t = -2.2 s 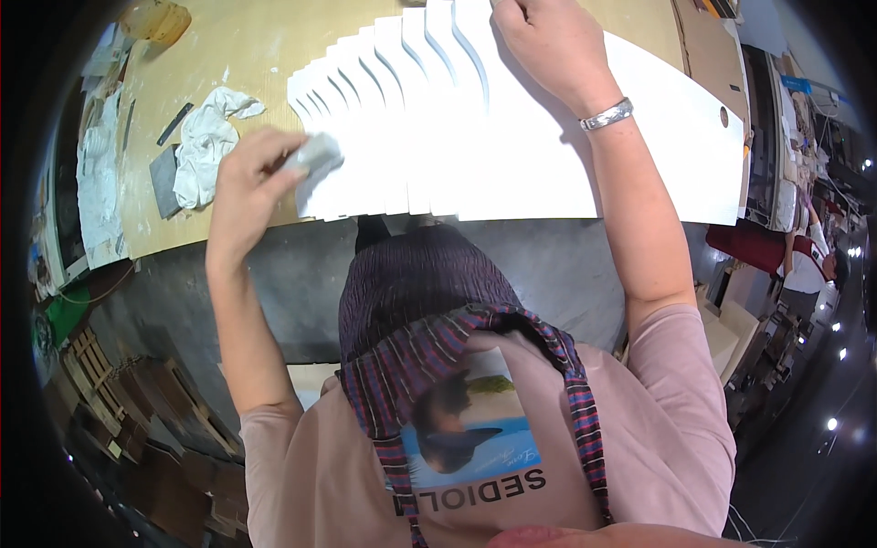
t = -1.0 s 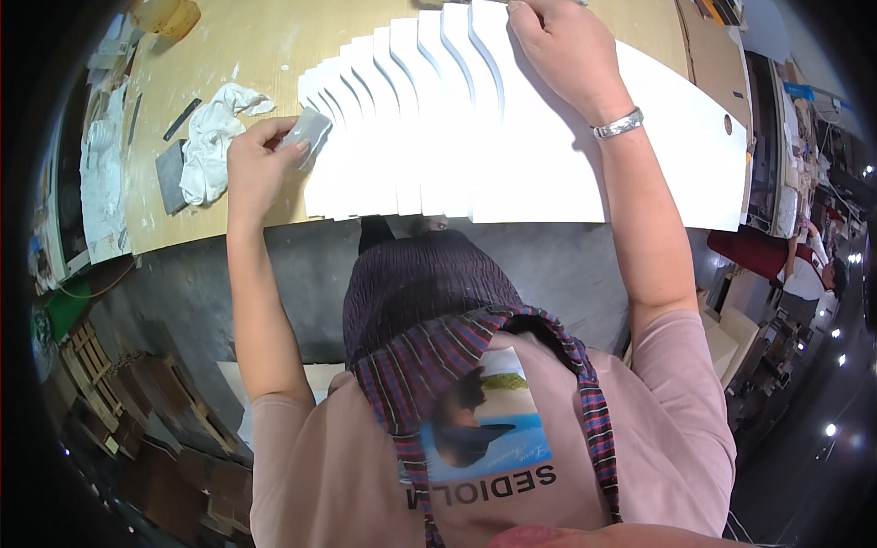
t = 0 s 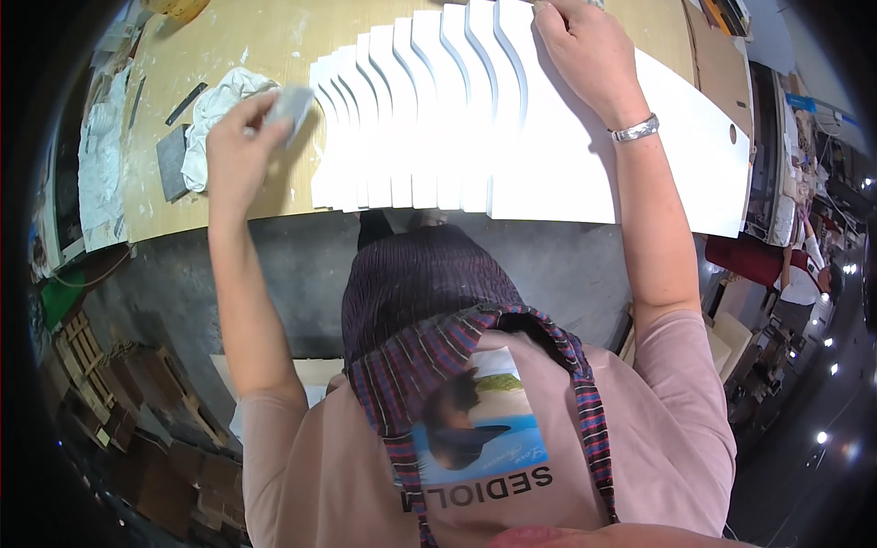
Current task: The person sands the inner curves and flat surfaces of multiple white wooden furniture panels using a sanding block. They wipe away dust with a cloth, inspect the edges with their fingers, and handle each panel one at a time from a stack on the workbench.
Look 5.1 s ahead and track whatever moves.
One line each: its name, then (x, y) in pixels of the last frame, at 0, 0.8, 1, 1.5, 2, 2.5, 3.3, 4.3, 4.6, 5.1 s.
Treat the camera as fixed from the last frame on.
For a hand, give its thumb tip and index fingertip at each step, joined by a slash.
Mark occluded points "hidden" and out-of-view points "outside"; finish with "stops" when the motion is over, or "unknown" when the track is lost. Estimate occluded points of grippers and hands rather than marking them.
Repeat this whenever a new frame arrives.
small light gray sanding block: (290, 110) (328, 132) (321, 157) (287, 84) (291, 106) (291, 195) (312, 168) (333, 222) (340, 192) (340, 231)
left hand: (286, 128)/(283, 103) (318, 144)/(321, 121) (311, 169)/(316, 147) (289, 93)/(279, 83) (301, 107)/(283, 113) (294, 195)/(277, 198) (310, 185)/(305, 168) (319, 233)/(316, 209) (326, 216)/(323, 188) (332, 243)/(332, 218)

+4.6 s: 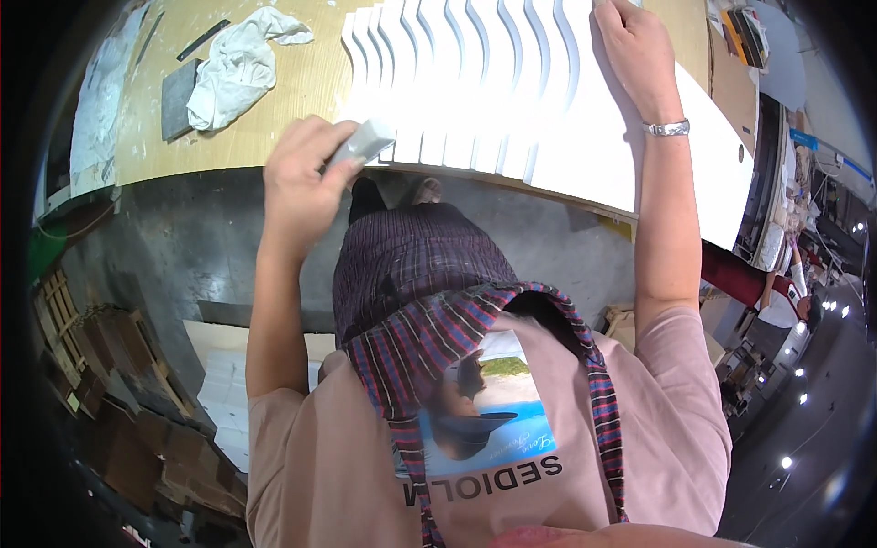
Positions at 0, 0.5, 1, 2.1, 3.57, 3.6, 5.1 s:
small light gray sanding block: (362, 144) (356, 184) (364, 112) (418, 146) (120, 88) (120, 85) hidden
crumpled white cloth: (236, 71) (236, 71) (236, 71) (236, 71) (236, 71) (236, 71) (594, 96)
left hand: (342, 167)/(345, 136) (345, 196)/(350, 168) (354, 142)/(358, 111) (415, 175)/(410, 141) (130, 91)/(120, 90) (126, 89)/(116, 89) (533, 84)/(577, 77)
right hand: (607, 0)/(604, 14) (606, 0)/(603, 13) outside/(600, 15) outside/(596, 16) (606, 21)/(606, 36) (607, 22)/(608, 36) outside/(586, 21)

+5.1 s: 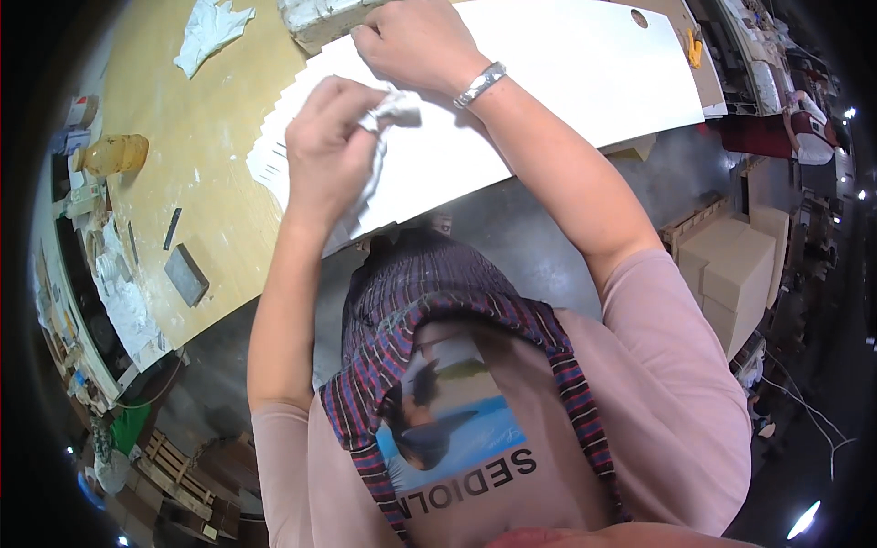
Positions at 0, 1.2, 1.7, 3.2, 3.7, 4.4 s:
crumpled white cloth: (381, 130) (354, 199) (357, 189) (282, 190) (301, 199) (298, 241)
left hand: (367, 139)/(390, 106) (338, 228)/(356, 190) (364, 145)/(352, 134) (305, 216)/(312, 188) (302, 207)/(301, 185) (303, 246)/(304, 226)

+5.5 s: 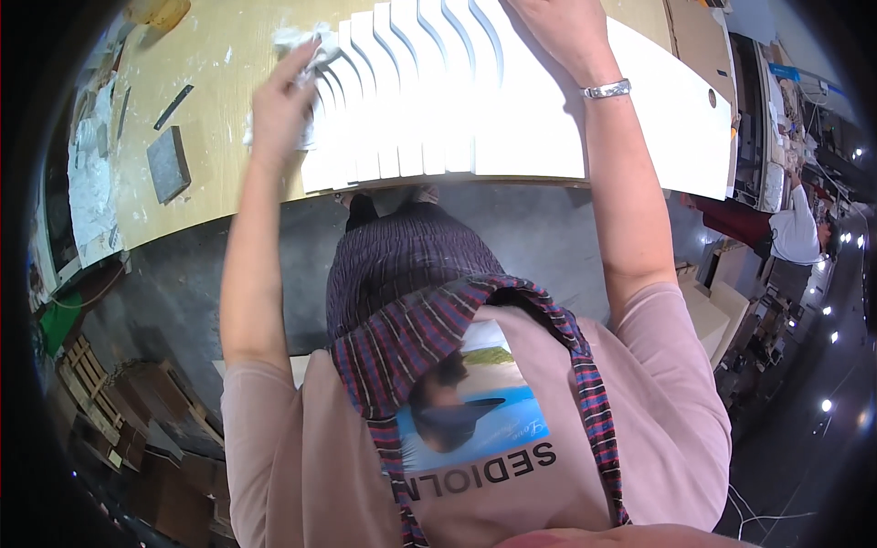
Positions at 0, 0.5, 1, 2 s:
crumpled white cloth: (304, 66) (397, 142) (397, 104) (370, 193)
left hand: (294, 89)/(304, 56) (407, 116)/(407, 101) (404, 96)/(395, 84) (344, 203)/(374, 182)

